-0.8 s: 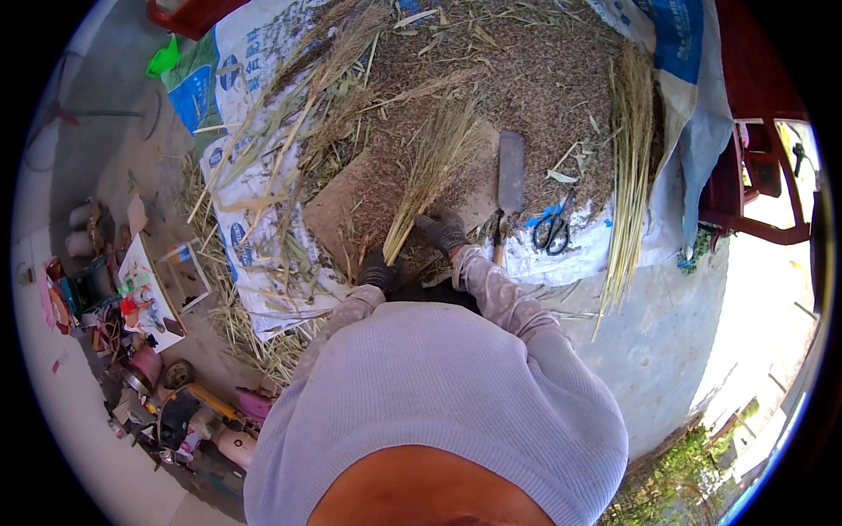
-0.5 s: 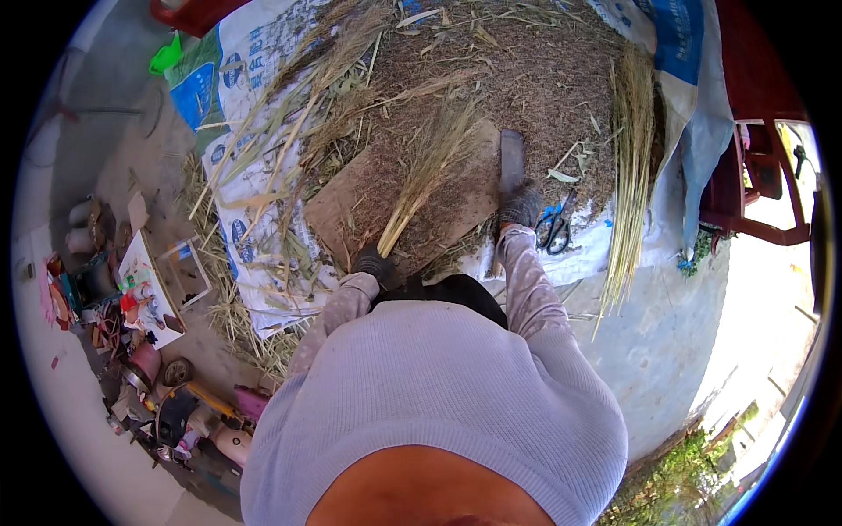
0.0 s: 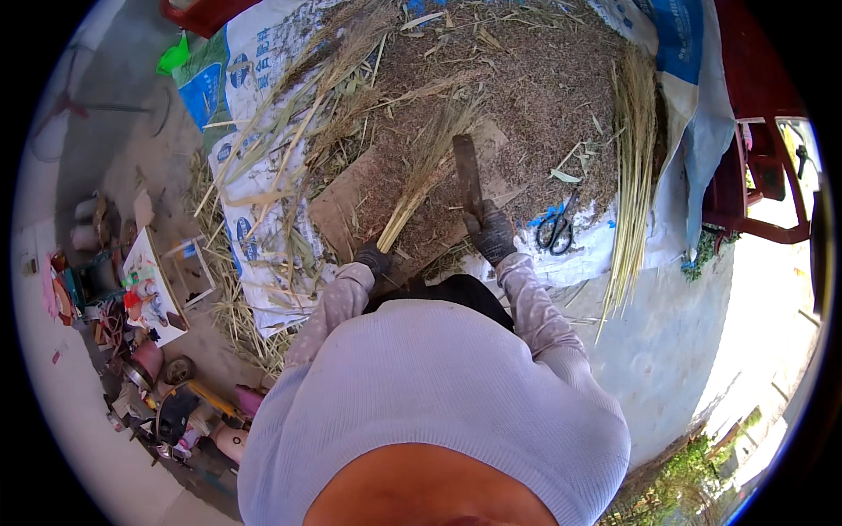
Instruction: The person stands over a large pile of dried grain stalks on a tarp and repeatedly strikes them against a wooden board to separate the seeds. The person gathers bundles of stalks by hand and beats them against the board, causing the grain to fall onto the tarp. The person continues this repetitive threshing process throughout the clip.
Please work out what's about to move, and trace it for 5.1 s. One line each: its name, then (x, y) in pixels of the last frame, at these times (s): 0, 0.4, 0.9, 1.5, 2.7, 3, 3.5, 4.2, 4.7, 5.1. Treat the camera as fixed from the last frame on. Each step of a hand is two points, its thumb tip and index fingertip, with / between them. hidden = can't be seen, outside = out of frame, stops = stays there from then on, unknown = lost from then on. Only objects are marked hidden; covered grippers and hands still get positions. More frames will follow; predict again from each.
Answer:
bundle of grain stalks: (421, 181) (428, 177) (425, 177) (428, 177) (444, 186) (443, 188) (438, 178) (480, 158) (464, 170) (442, 174)
cleaver with wooden handle: (471, 188) (507, 141) (504, 147) (490, 160) (431, 235) (494, 167) (532, 153) (442, 168) (459, 193) (474, 213)
left hand: (391, 256)/(381, 250) (392, 255)/(379, 252) (389, 260)/(375, 254) (391, 261)/(376, 257) (382, 246)/(372, 235) (382, 246)/(375, 234) (376, 244)/(370, 231) (424, 252)/(420, 222) (424, 251)/(421, 259) (411, 237)/(410, 254)
right hand: (466, 219)/(476, 211) (498, 161)/(502, 156) (494, 172)/(501, 170) (485, 189)/(490, 183) (447, 230)/(453, 224) (496, 187)/(500, 188) (531, 173)/(538, 179) (446, 188)/(452, 184) (474, 207)/(470, 194) (475, 242)/(486, 224)

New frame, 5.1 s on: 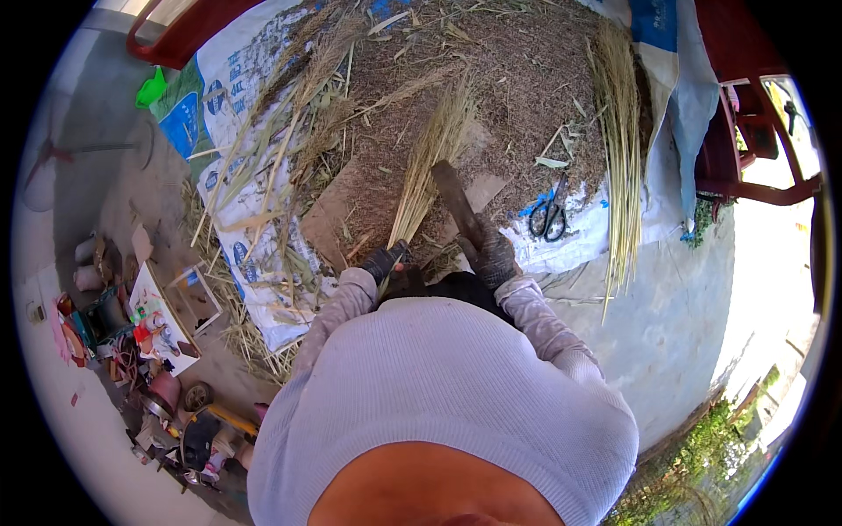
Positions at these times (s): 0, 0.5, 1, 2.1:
cleaver with wooden handle: (460, 210) (451, 176) (444, 185) (438, 221)
right hand: (466, 240)/(475, 220) (459, 198)/(465, 190) (455, 203)/(463, 196) (451, 237)/(461, 228)

